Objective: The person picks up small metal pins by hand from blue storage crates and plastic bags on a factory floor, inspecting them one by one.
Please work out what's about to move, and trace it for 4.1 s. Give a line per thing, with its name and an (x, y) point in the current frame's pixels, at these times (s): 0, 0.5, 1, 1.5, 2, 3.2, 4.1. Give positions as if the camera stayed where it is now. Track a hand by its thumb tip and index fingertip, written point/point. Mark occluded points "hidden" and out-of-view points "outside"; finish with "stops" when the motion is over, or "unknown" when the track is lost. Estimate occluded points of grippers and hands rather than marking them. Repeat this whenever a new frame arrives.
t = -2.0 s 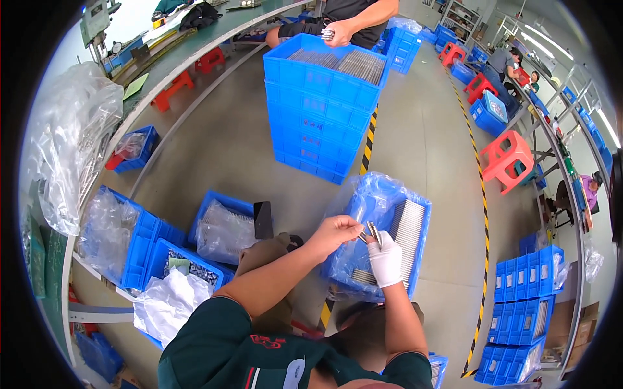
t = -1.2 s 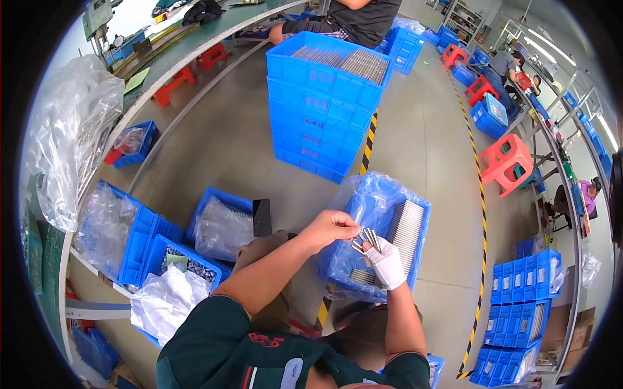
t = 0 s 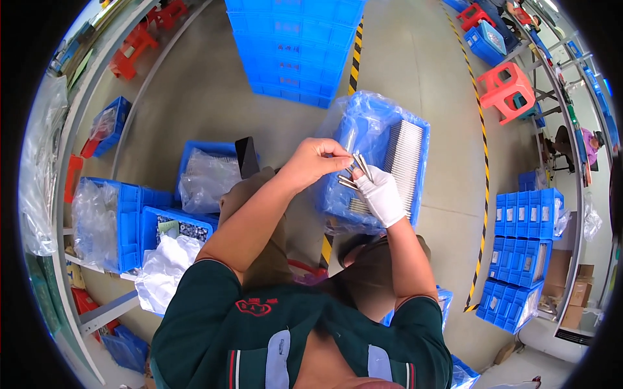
bunch of silver metal pins: (358, 171) (353, 177) (350, 179) (349, 186) (348, 185) (381, 161) (364, 163)
left hand: (348, 163)/(349, 160) (345, 159)/(346, 158) (340, 153)/(342, 154) (345, 168)/(347, 165) (345, 165)/(349, 165) (343, 131)/(347, 136) (351, 138)/(351, 145)
right hand: (354, 171)/(354, 184) (350, 175)/(352, 188) (347, 177)/(346, 187) (344, 184)/(341, 193) (344, 181)/(342, 192) (381, 163)/(367, 174) (381, 145)/(368, 151)

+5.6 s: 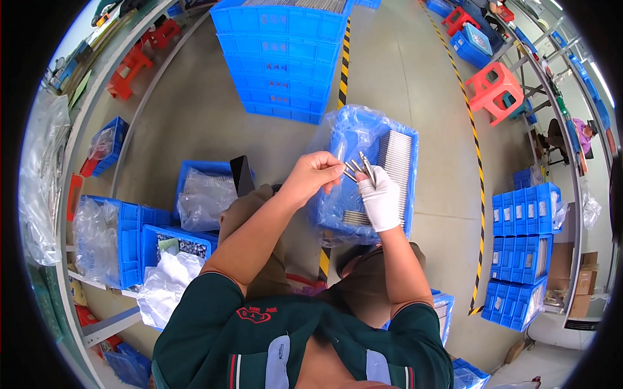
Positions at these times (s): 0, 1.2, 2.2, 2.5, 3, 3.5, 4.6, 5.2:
bunch of silver metal pins: (362, 171) (360, 170) (351, 180) (349, 181) (347, 189) (342, 192) (336, 201) (353, 183)
left hand: (341, 166)/(341, 171) (340, 170)/(342, 174) (336, 168)/(338, 169) (337, 170)/(338, 172) (335, 170)/(335, 174) (335, 169)/(337, 170) (336, 181)/(335, 182) (349, 146)/(352, 150)
right hand: (359, 175)/(361, 175) (357, 174)/(361, 173) (351, 184)/(354, 183) (348, 183)/(354, 183) (349, 183)/(348, 196) (343, 184)/(342, 198) (334, 194)/(336, 206) (345, 188)/(342, 186)

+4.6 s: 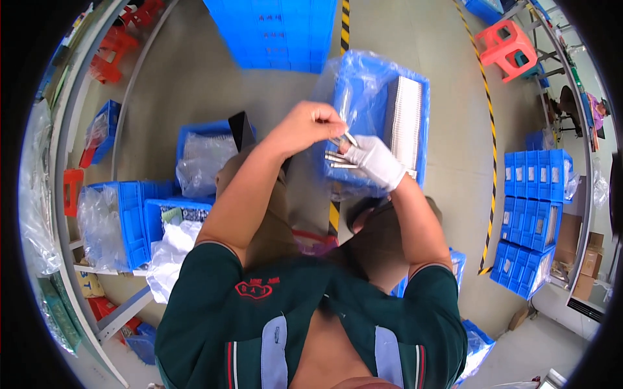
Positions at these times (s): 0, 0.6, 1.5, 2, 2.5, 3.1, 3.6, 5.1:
bunch of silver metal pins: (344, 152) (361, 133) (367, 154) hidden hidden hidden hidden hidden
left hand: (342, 129)/(341, 131) (355, 91)/(359, 96) (346, 87)/(353, 94) (344, 88)/(350, 95) (342, 87)/(347, 95) (342, 88)/(347, 96) (343, 88)/(348, 95) (344, 99)/(347, 107)
right hand: (341, 145)/(343, 157) (352, 137)/(349, 136) (374, 151)/(371, 148) (366, 151)/(365, 152) (373, 148)/(373, 150) (369, 148)/(366, 149) (359, 153)/(360, 154) (371, 177)/(369, 171)

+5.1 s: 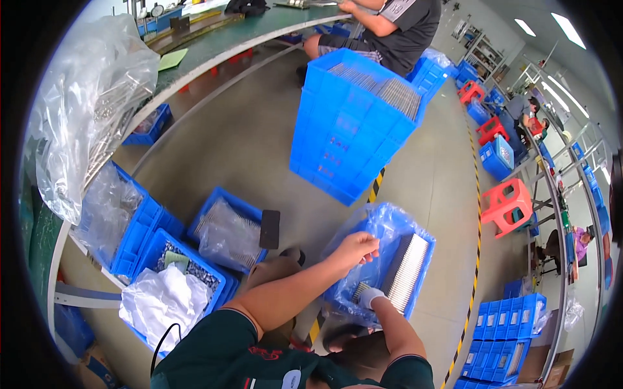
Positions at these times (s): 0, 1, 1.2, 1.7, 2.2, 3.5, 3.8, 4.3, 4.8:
left hand: (377, 241)/(377, 248) (378, 240)/(377, 246) (378, 239)/(378, 246) (377, 240)/(378, 246) (380, 239)/(380, 246) (344, 261)/(340, 267) (322, 272)/(318, 277) (299, 273)/(295, 279) (303, 278)/(298, 284)
right hand: (362, 304)/(361, 299) (369, 279)/(369, 278) (368, 280)/(368, 279) (367, 279)/(366, 281) (362, 294)/(361, 294) outside outside outside outside

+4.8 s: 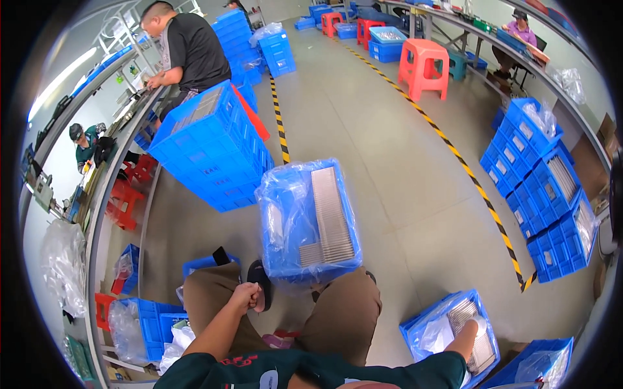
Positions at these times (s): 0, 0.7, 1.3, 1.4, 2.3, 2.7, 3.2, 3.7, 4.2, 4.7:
bunch of silver metal pins: hidden hidden (372, 239) (312, 246) (264, 243) (266, 220) (270, 223) (265, 225) (268, 229) (265, 232)
left hand: (257, 283)/(258, 290) (262, 279)/(263, 286) (251, 239)/(257, 246) (250, 227)/(257, 233) (256, 214)/(263, 220) (245, 213)/(252, 219) (250, 223)/(254, 229) (252, 227)/(256, 231) (250, 227)/(254, 230) (245, 222)/(249, 226)
right hand: (474, 321)/(475, 322) (476, 317)/(476, 319) (366, 246)/(366, 247) (309, 251)/(310, 251) (259, 242)/(264, 249) (263, 223)/(264, 225) (268, 228)/(271, 225) (263, 228)/(265, 223) (265, 233)/(268, 235) (263, 231)/(267, 238)

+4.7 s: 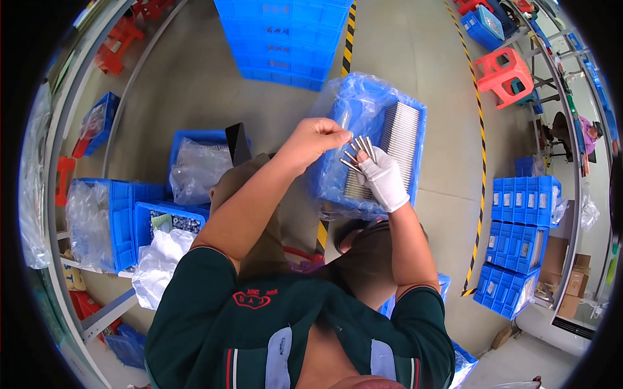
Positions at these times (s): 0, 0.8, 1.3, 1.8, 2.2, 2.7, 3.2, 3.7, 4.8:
bunch of silver metal pins: (360, 155) (360, 155) (359, 159) (356, 157) (357, 154) (352, 166) (346, 169) (379, 144) (353, 172)
left hand: (348, 134)/(346, 138) (347, 134)/(345, 138) (350, 145)/(346, 146) (348, 145)/(345, 145) (352, 142)/(349, 146) (350, 147)/(348, 150) (348, 148)/(346, 149) (336, 116)/(343, 124) (366, 134)/(357, 133)
right hand: (360, 153)/(357, 161) (358, 153)/(359, 164) (358, 155)/(356, 167) (353, 156)/(352, 163) (355, 154)/(355, 163) (350, 161)/(350, 174) (343, 163)/(344, 172) (381, 147)/(366, 155) (356, 170)/(344, 174)

